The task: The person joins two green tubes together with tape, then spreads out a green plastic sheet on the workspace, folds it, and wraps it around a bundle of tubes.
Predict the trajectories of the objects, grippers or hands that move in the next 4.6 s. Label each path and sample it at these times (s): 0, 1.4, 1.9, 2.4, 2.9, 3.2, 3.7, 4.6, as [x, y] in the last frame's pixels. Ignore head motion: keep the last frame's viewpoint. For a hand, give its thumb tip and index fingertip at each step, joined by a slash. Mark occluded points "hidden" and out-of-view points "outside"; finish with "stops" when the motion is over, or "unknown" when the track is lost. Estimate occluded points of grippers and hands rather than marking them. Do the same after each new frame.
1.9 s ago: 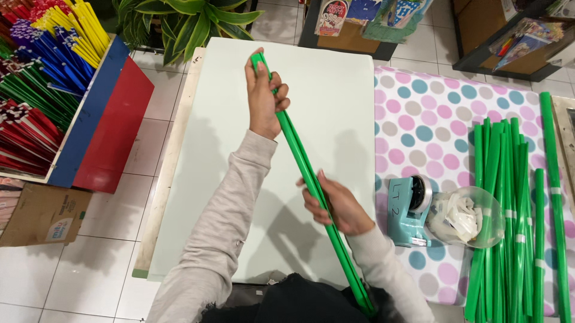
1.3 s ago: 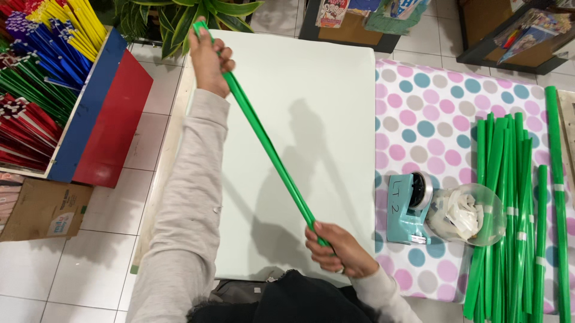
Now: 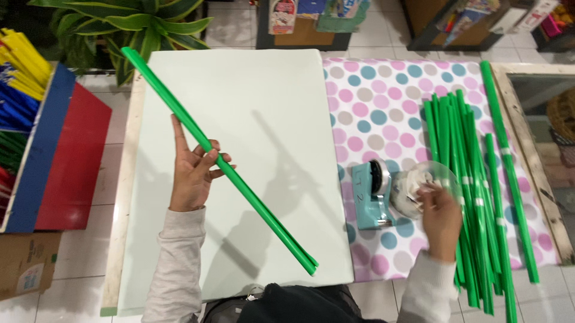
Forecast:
rolled green sheet tube: [220, 161] [256, 180] [267, 183] [268, 185] [268, 182] [270, 183] [266, 176] [266, 188]
small white paper strip: [429, 187] [440, 183] [272, 165] [281, 166] [282, 173] [279, 173] [291, 161] hidden
left hand: [216, 152]/[174, 119] [250, 163]/[215, 126] [268, 180]/[231, 133] [275, 187]/[237, 130] [276, 189]/[238, 129] [276, 187]/[239, 126] [268, 177]/[234, 129] [260, 163]/[217, 117]
right hand: [424, 194]/[424, 187] [459, 177]/[457, 181] [284, 173]/[290, 154] [292, 165]/[294, 163] [293, 171]/[295, 175] [289, 170]/[291, 173] [306, 170]/[293, 171] [272, 218]/[274, 221]

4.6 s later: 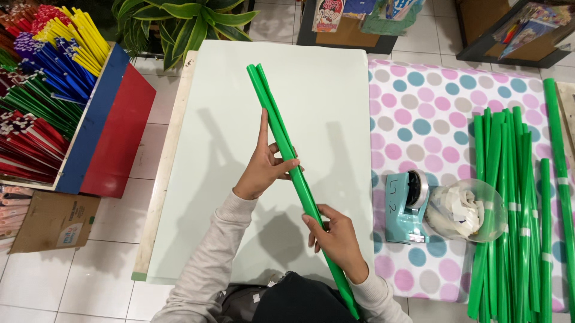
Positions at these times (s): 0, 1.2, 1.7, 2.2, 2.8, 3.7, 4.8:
rolled green sheet tube: [301, 187] [285, 172] [282, 168] [290, 189] [286, 179] [287, 194] [303, 182]
small white paper strip: hidden hidden hidden [313, 266] [319, 271] [328, 279] [340, 272]
left hand: [300, 161]/[263, 110] [241, 105]/[259, 122] [237, 103]/[252, 115] [234, 98]/[248, 116] [226, 92]/[240, 107] [223, 86]/[230, 99] [299, 153]/[276, 104]
right hand: [303, 217]/[305, 220] [308, 230]/[313, 240] [314, 228]/[321, 233] [306, 247]/[318, 257] [318, 239]/[324, 249] [310, 262]/[328, 271] [330, 242]/[341, 265]

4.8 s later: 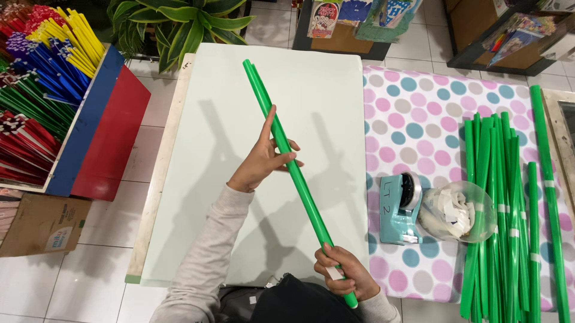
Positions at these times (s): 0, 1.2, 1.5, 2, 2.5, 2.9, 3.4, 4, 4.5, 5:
rolled green sheet tube: [299, 182] [311, 193] [311, 193] [311, 188] [311, 172] [308, 172] [309, 172] [312, 177] stops
small white paper strip: [335, 272] [323, 188] [329, 190] [333, 189] [335, 185] [332, 174] [334, 175] [326, 180] [333, 183] [336, 184]
left hand: [296, 153]/[274, 105] [313, 183]/[294, 125] [315, 184]/[295, 124] [314, 181]/[293, 122] [319, 172]/[300, 111] [316, 170]/[295, 110] [316, 170]/[294, 110] [318, 172]/[295, 112] stops
right hand: [325, 243]/[336, 265] [324, 190]/[322, 192] [326, 190]/[326, 192] [329, 188]/[330, 190] [326, 185]/[329, 185] [327, 181]/[327, 170] [333, 179]/[332, 172] [335, 179]/[328, 168] [328, 181]/[328, 175] [331, 181]/[333, 177]

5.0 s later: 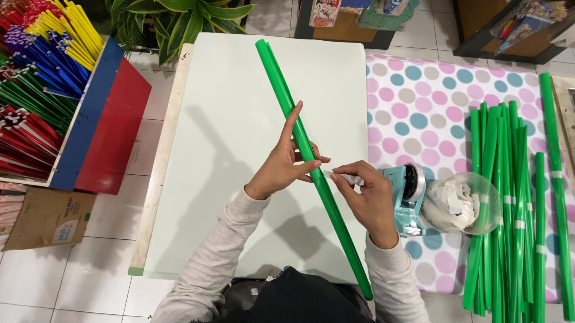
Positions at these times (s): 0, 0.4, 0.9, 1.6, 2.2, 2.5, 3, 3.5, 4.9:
rolled green sheet tube: [315, 170] [318, 173] [318, 173] [321, 180] [322, 181] [321, 181] [323, 178] [323, 176] [320, 174]
small white paper strip: [338, 177] [334, 172] [339, 167] [338, 174] [335, 174] [329, 180] [315, 191] [314, 188] [324, 181]
left hand: [322, 166]/[299, 104] [323, 170]/[303, 107] [326, 169]/[304, 108] [328, 173]/[305, 110] [331, 179]/[311, 113] [329, 178]/[310, 114] [333, 179]/[317, 116] [331, 174]/[316, 112] [328, 166]/[317, 157]
right hand: [333, 174]/[334, 170] [328, 173]/[331, 163] [330, 171]/[344, 148] [336, 173]/[354, 149] [333, 180]/[347, 171] [333, 177]/[328, 180] [315, 193]/[316, 190] [315, 193]/[322, 189] [328, 184]/[325, 189]

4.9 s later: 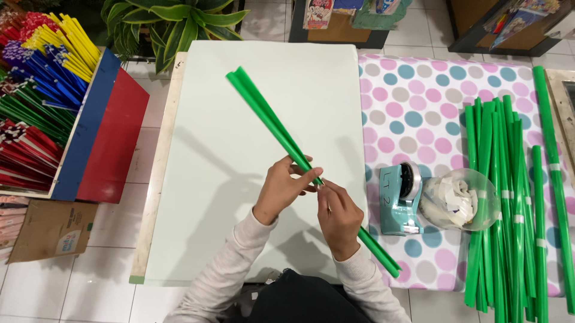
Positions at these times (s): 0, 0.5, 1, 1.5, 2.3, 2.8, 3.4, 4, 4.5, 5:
rolled green sheet tube: [315, 178] [313, 178] [308, 182] [306, 188] [299, 181] [305, 182] [306, 182] [319, 202] stops
small white paper strip: [319, 184] [315, 182] [312, 185] [312, 193] [305, 186] [311, 186] [311, 187] [321, 205] [322, 207] [323, 211]
piece of clear tape: hidden hidden hidden hidden [411, 227] [411, 237] [421, 242] [323, 204] [322, 207] hidden
left hand: [322, 169]/[312, 160] [314, 173]/[310, 165] [312, 181]/[306, 169] [310, 190]/[298, 170] [303, 181]/[287, 167] [310, 182]/[293, 167] [312, 183]/[295, 171] [325, 200]/[316, 179] [327, 201]/[317, 184] [322, 213]/[319, 189]
right hand: [323, 187]/[321, 192] [320, 187]/[321, 188] [317, 187]/[327, 183] [356, 199]/[364, 190] [420, 225]/[418, 226] [417, 240]/[415, 240] [427, 249]/[422, 244] [329, 206]/[325, 166] [326, 207]/[322, 168] [326, 215]/[328, 171]

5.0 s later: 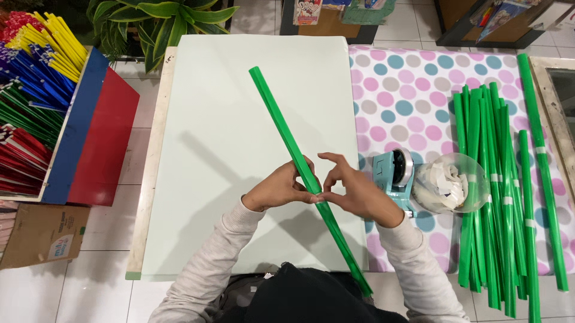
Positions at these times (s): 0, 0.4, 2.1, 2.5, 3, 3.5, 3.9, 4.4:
rolled green sheet tube: [315, 192] [317, 194] [528, 175] [499, 188] stops
small white paper strip: [318, 198] [323, 201] [528, 179] [500, 189] [502, 185] stops
left hand: [317, 199]/[314, 176] [323, 203]/[318, 179] [264, 158]/[263, 151] [279, 270]/[277, 229] [264, 281]/[272, 241] [258, 284]/[269, 249] [255, 266]/[263, 251] [246, 265]/[244, 266]
right hand: [321, 200]/[322, 157] [318, 192]/[306, 195] [500, 244]/[518, 245] [493, 240]/[512, 234] [388, 226]/[415, 206] [333, 282]/[333, 262] [348, 269]/[338, 258] [358, 259]/[359, 253]

